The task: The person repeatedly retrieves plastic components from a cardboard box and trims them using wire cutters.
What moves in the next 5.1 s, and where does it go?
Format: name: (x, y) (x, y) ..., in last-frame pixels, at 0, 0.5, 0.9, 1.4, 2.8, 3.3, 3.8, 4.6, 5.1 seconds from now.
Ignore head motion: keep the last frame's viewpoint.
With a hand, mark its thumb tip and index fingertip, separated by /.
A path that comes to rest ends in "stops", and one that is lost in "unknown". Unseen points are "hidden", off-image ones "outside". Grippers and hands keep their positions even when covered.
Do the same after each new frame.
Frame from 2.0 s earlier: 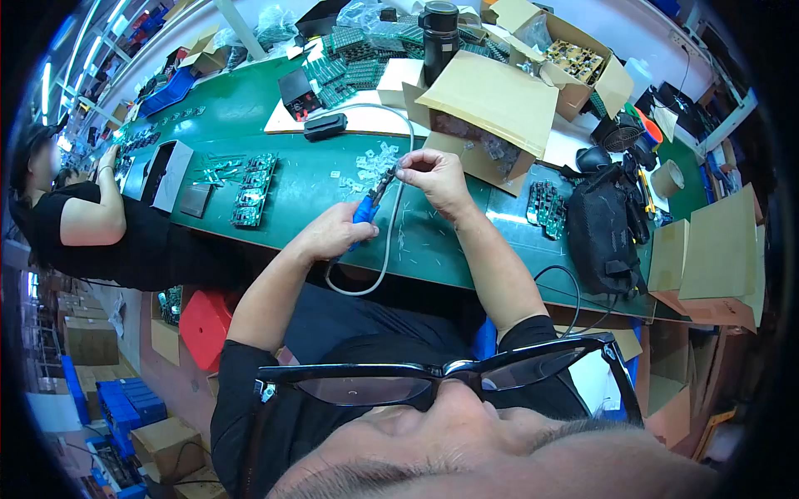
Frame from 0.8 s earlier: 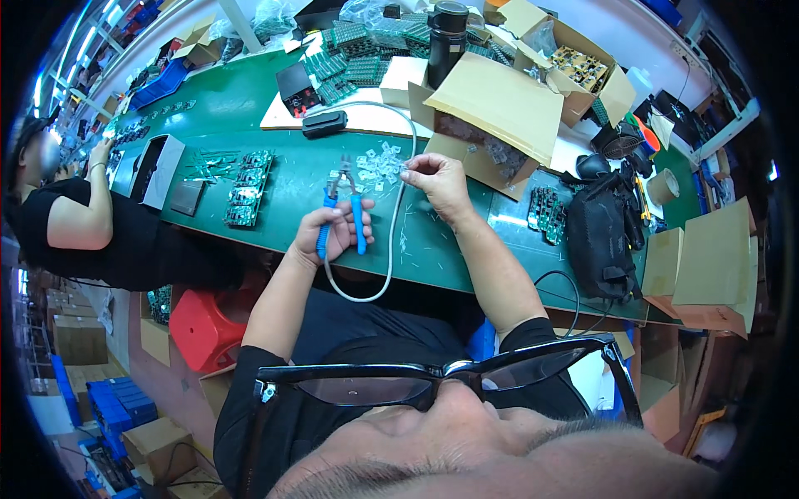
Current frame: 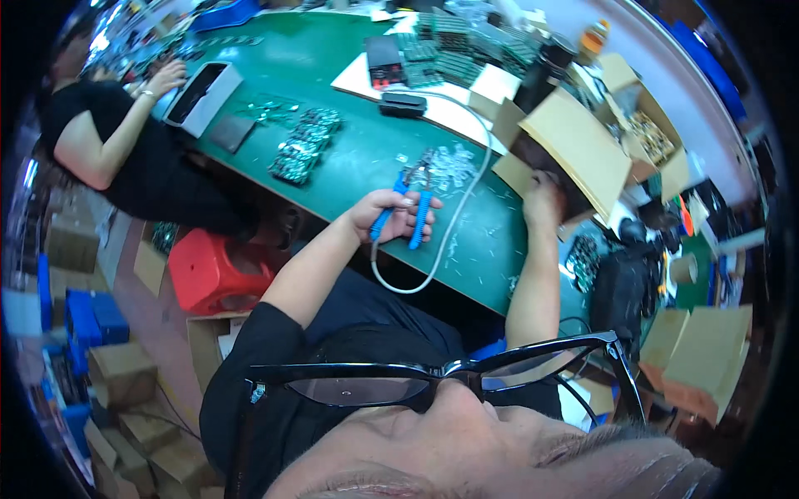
blue-handled wire cutters: (411, 196) (406, 199) (426, 200) (427, 206) (404, 188) (412, 193) stops
small clear plastic component: hidden (508, 167) (478, 172) (474, 176) (475, 178) hidden hidden hidden hidden
left hand: (406, 200)/(438, 205) (406, 199)/(435, 202) (431, 228)/(432, 219) (428, 234)/(433, 219) (395, 190)/(431, 193) (406, 197)/(436, 203) (411, 197)/(441, 205) (406, 199)/(438, 205) (402, 199)/(435, 205)
right hand: (533, 179)/(534, 173) (509, 167)/(507, 160) (484, 178)/(481, 166) (479, 180)/(482, 172) (476, 180)/(477, 172) (513, 176)/(527, 158) (522, 160)/(530, 156) (532, 163)/(548, 151) (528, 167)/(537, 165)

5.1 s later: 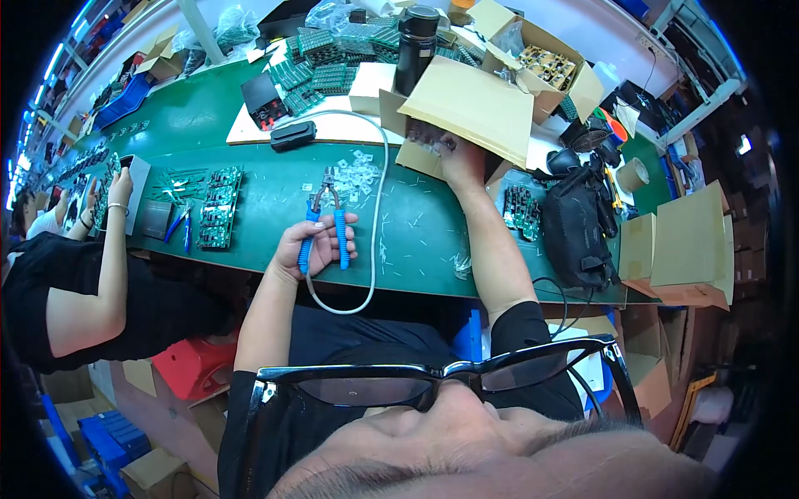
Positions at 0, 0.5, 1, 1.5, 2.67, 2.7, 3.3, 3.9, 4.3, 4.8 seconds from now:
blue-handled wire cutters: (326, 218) (324, 219) (340, 233) (344, 234) (340, 229) (340, 228) (329, 221) stops
small clear plastic component: hidden (389, 161) (361, 188) (366, 188) (366, 190) (366, 190) (373, 185) hidden hidden hidden
left hand: (319, 225)/(354, 218) (324, 225)/(350, 218) (355, 251)/(360, 237) (359, 255)/(360, 240) (352, 247)/(348, 248) (351, 247)/(348, 247) (333, 231)/(355, 220) (322, 228)/(355, 216) stops
right hand: (436, 145)/(444, 139) (395, 160)/(390, 155) (373, 185)/(367, 174) (369, 192)/(367, 173) (366, 195)/(371, 180) (367, 195)/(371, 180) (372, 190)/(375, 174) (440, 157)/(437, 141) (440, 152)/(438, 140) (413, 150)/(413, 142)

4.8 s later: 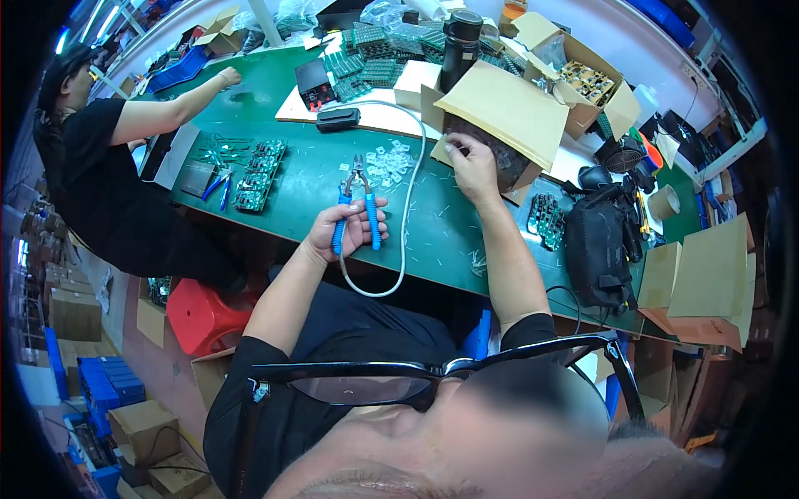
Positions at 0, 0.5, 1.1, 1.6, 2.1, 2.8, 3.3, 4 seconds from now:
blue-handled wire cutters: (357, 201) (364, 209) (370, 215) (369, 219) (370, 212) (351, 195) stops
small clear plastic component: (446, 141) (402, 170) (399, 180) (400, 184) (405, 182) (415, 169) (418, 168) hidden
left hand: (353, 206)/(383, 201) (371, 226)/(379, 215) (375, 243)/(374, 235) (374, 242)/(357, 241) (374, 229)/(367, 230) (342, 201)/(379, 196) stops
right hand: (449, 146)/(449, 139) (405, 176)/(398, 166) (402, 183)/(407, 168) (402, 186)/(411, 177) (406, 183)/(411, 172) (418, 170)/(419, 165) (420, 171)/(421, 164) (464, 157)/(466, 148)

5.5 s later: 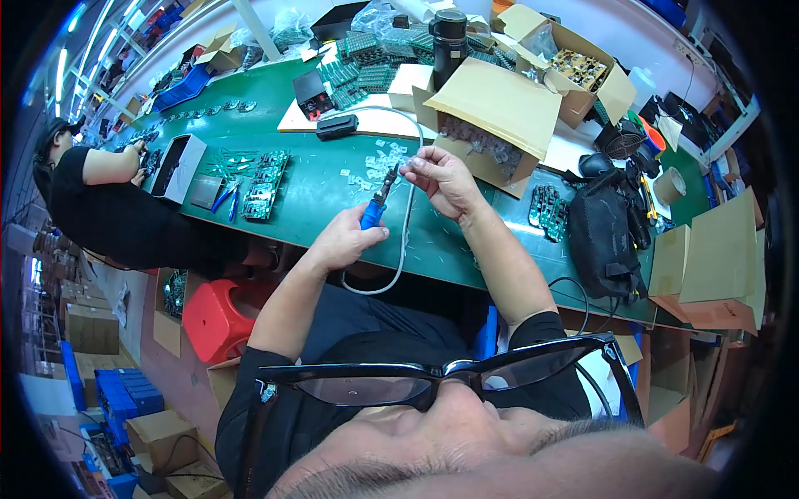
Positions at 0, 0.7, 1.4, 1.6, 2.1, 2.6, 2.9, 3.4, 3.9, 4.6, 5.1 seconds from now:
blue-handled wire cutters: (377, 206) (377, 209) (353, 202) (351, 199) (353, 199) (354, 201) (361, 203) (380, 208) stops
small clear plastic component: hidden hidden hidden hidden hidden (448, 147) (422, 160) (405, 166) (405, 168) (413, 165) (406, 169)
left hand: (386, 231)/(381, 226) (383, 226)/(371, 224) (352, 208)/(378, 203) (342, 201)/(378, 195) (346, 207)/(382, 202) (347, 207)/(381, 203) (359, 209)/(383, 205) (390, 231)/(391, 218) (389, 233)/(393, 220) (389, 228)/(393, 217) (392, 227)/(394, 219)
right hand: (415, 160)/(417, 155) (409, 168)/(412, 164) (409, 169)/(414, 166) (413, 169)/(416, 166) (468, 153)/(469, 137) (447, 153)/(447, 139) (427, 161)/(427, 150) (413, 170)/(411, 161) (411, 173)/(409, 163) (418, 164)/(418, 157) (412, 167)/(414, 163)

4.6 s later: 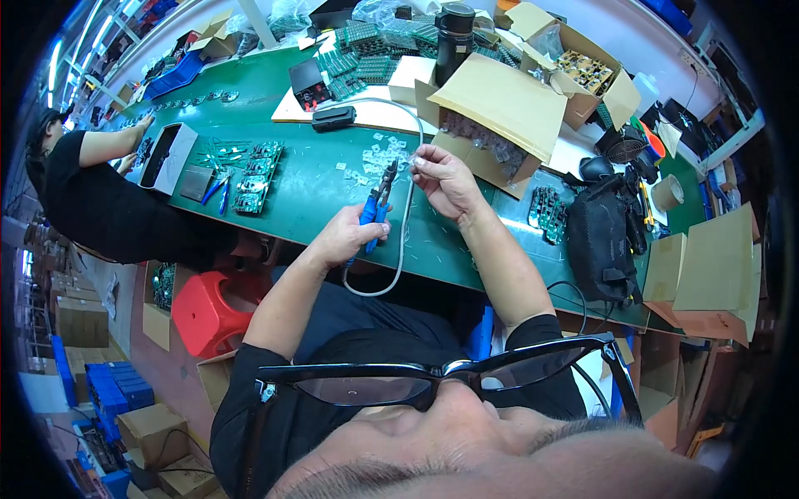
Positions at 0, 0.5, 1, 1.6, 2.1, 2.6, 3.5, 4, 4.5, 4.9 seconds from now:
blue-handled wire cutters: (376, 205) (379, 203) (378, 203) (349, 194) (358, 195) (359, 196) (371, 198) (377, 202) stops
small clear plastic component: hidden hidden hidden hidden hidden (454, 140) (404, 165) stops
left hand: (386, 226)/(389, 214) (389, 225)/(390, 216) (384, 225)/(375, 222) (341, 196)/(376, 192) (353, 204)/(387, 199) (354, 203)/(387, 199) (382, 223)/(383, 211) (386, 228)/(381, 222) (384, 225)/(384, 218) (384, 226)/(386, 216)
right hand: (417, 161)/(418, 153) (411, 163)/(413, 159) (409, 164)/(411, 160) (407, 169)/(409, 161) (475, 149)/(478, 139) (458, 140)/(458, 136) (407, 172)/(406, 158) stops

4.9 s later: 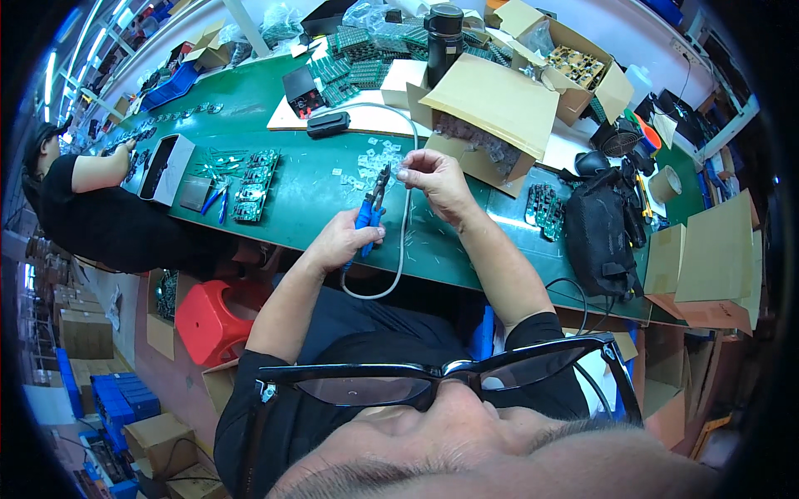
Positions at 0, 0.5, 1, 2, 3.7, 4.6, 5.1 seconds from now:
blue-handled wire cutters: (371, 208) (373, 208) (375, 208) (350, 198) (356, 199) (353, 200) (345, 215)
small clear plastic component: hidden hidden hidden hidden hidden (402, 165) (401, 147)
left hand: (382, 229)/(384, 219) (384, 231)/(381, 230) (381, 230)/(370, 233) (342, 199)/(376, 192) (347, 205)/(384, 200) (349, 207)/(381, 200) (336, 207)/(371, 197)
right hand: (400, 175)/(403, 164) (402, 171)/(404, 163) (400, 172)/(403, 166) (404, 171)/(406, 165) (456, 143)/(459, 135) (410, 165)/(406, 157) (395, 162)/(396, 143)

